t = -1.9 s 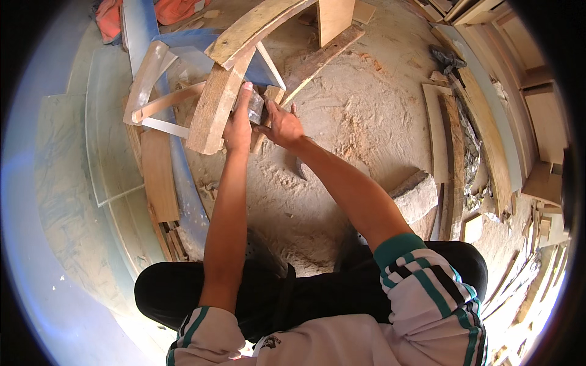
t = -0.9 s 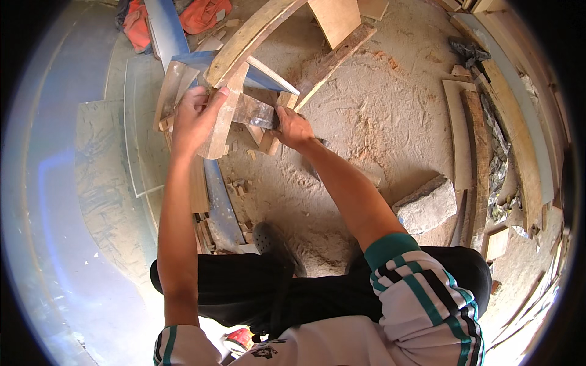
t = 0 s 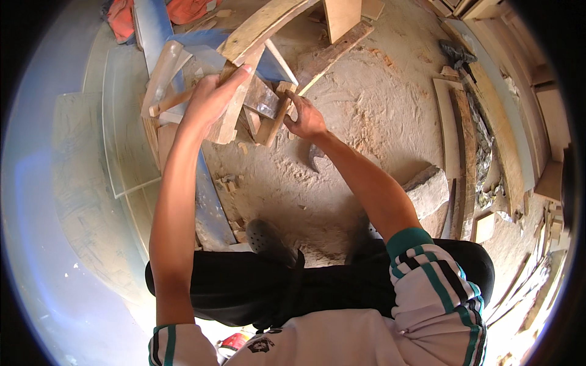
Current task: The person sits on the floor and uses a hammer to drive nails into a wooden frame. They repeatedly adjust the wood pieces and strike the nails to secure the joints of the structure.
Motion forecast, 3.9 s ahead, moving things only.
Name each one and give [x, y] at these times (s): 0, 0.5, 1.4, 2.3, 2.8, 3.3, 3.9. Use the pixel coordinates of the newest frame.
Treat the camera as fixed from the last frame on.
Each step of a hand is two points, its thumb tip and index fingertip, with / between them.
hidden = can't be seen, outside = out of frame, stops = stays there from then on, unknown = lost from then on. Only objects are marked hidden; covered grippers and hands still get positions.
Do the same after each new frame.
small metal nail: hidden hidden hidden [312, 112] [286, 116] [275, 113] [279, 116]
curved wooden frame assembly: [236, 91] [237, 99] [233, 99] [233, 87] [226, 89] [219, 87] [214, 89]
left hand: [248, 69]/[242, 85] [248, 70]/[243, 80] [228, 78]/[237, 84] [253, 133]/[242, 129] [269, 111]/[256, 103] [271, 113]/[267, 111] [268, 123]/[263, 118]
right hand: [281, 120]/[290, 90] [270, 124]/[280, 96] [272, 124]/[279, 95] [308, 113]/[308, 109] [290, 112]/[290, 110] [281, 111]/[279, 111] [285, 122]/[285, 119]

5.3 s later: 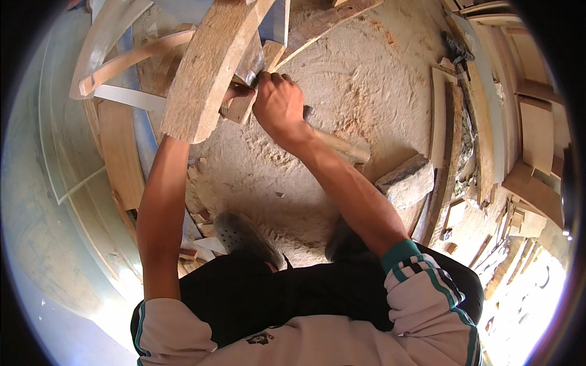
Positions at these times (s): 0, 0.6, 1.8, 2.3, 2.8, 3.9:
claw hammer with wooden handle: [331, 141] [331, 141] [319, 129] [307, 97] [305, 102] [296, 126]
small metal nail: hidden [258, 83] [264, 77] [267, 82] hidden [275, 71]
curved wooden frame assembly: [211, 64] [214, 45] [211, 45] [212, 47] [203, 55] [236, 40]
left hand: [251, 94]/[240, 62] [264, 91]/[220, 63] [268, 77]/[219, 64] [277, 86]/[224, 62] [263, 73]/[245, 58] [267, 78]/[250, 33]
right hand: [262, 88]/[264, 82] [265, 88]/[267, 80] [313, 136]/[324, 129] [281, 98]/[293, 102] [289, 105]/[300, 110] [282, 75]/[282, 69]

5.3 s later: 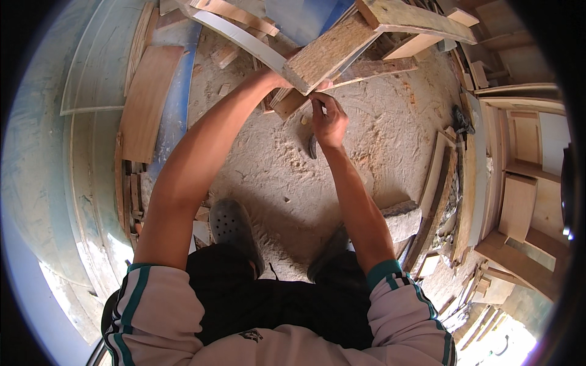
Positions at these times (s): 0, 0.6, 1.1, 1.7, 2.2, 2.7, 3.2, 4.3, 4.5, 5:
curved wooden frame assembly: [330, 50] [337, 49] [344, 49] [354, 51] [355, 51] [350, 50] [348, 50] [326, 51] [327, 53] [317, 52]
left hand: [332, 88]/[325, 71] [332, 88]/[331, 64] [337, 86]/[329, 76] [337, 89]/[337, 62] [336, 87]/[333, 63] [330, 87]/[334, 58] [327, 84]/[333, 58] [333, 89]/[327, 67] [334, 90]/[327, 66] [333, 91]/[324, 62]

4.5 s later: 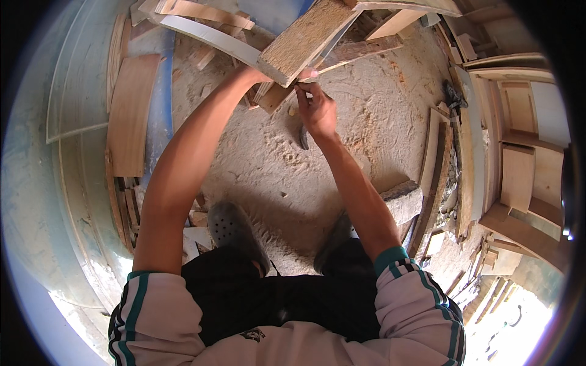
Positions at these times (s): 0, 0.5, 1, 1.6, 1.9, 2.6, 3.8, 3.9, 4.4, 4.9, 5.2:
small metal nail: [297, 84] [294, 84] [291, 83] [292, 83] [293, 83] [291, 83] [291, 83] [290, 83] [289, 82] [285, 82] [282, 83]
curved wooden frame assembly: [305, 39] [294, 40] [284, 40] [284, 40] [285, 39] [275, 37] [270, 38] [270, 38] [268, 38] [268, 33] [266, 28]
left hand: [317, 77]/[307, 53] [316, 78]/[303, 49] [310, 76]/[300, 46] [308, 75]/[302, 47] [307, 73]/[299, 45] [302, 76]/[291, 48] [307, 74]/[293, 48] [307, 74]/[293, 51] [307, 74]/[292, 48] [297, 75]/[282, 46] [304, 72]/[293, 50]
right hand: [297, 89]/[302, 87] [295, 90]/[299, 88] [293, 90]/[298, 89] [295, 90]/[300, 91] [294, 90]/[300, 91] [292, 90]/[298, 89] [290, 90]/[297, 89] [291, 90]/[296, 89] [288, 89]/[295, 89] [285, 88]/[291, 90] [281, 88]/[288, 90]

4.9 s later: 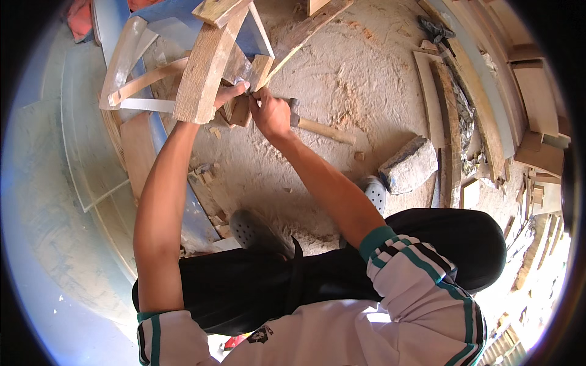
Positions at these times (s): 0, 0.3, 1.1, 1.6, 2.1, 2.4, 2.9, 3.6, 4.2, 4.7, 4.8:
curved wooden frame assembly: [209, 64] [198, 67] [197, 65] [194, 63] [193, 64] [194, 64] [195, 64] [198, 62] [199, 65] stops
right hand: [251, 99]/[258, 98] [248, 100]/[255, 99] [256, 97]/[263, 94] [256, 94]/[263, 92] [257, 90]/[264, 89] [259, 89]/[263, 89] [261, 94]/[262, 91] [258, 95]/[258, 90] [263, 97]/[258, 94] [258, 97]/[256, 93] [256, 99]/[258, 95]

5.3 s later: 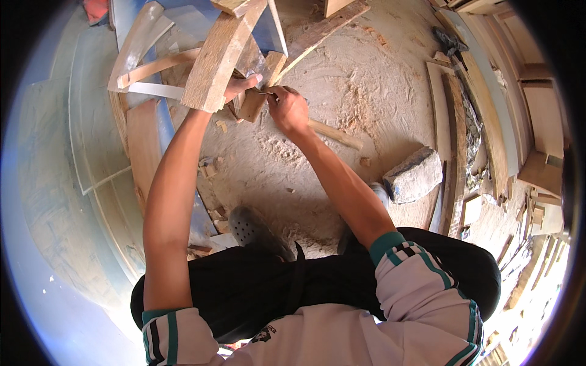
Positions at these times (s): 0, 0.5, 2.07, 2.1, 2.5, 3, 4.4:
small metal nail: [266, 91] [261, 92] [262, 89] [262, 89] [279, 76] [263, 91] [265, 88]
right hand: [267, 95]/[270, 91] [262, 97]/[267, 95] [267, 93]/[268, 89] [268, 92]/[268, 88] [281, 77]/[282, 75] [268, 95]/[267, 94] [270, 92]/[267, 91]

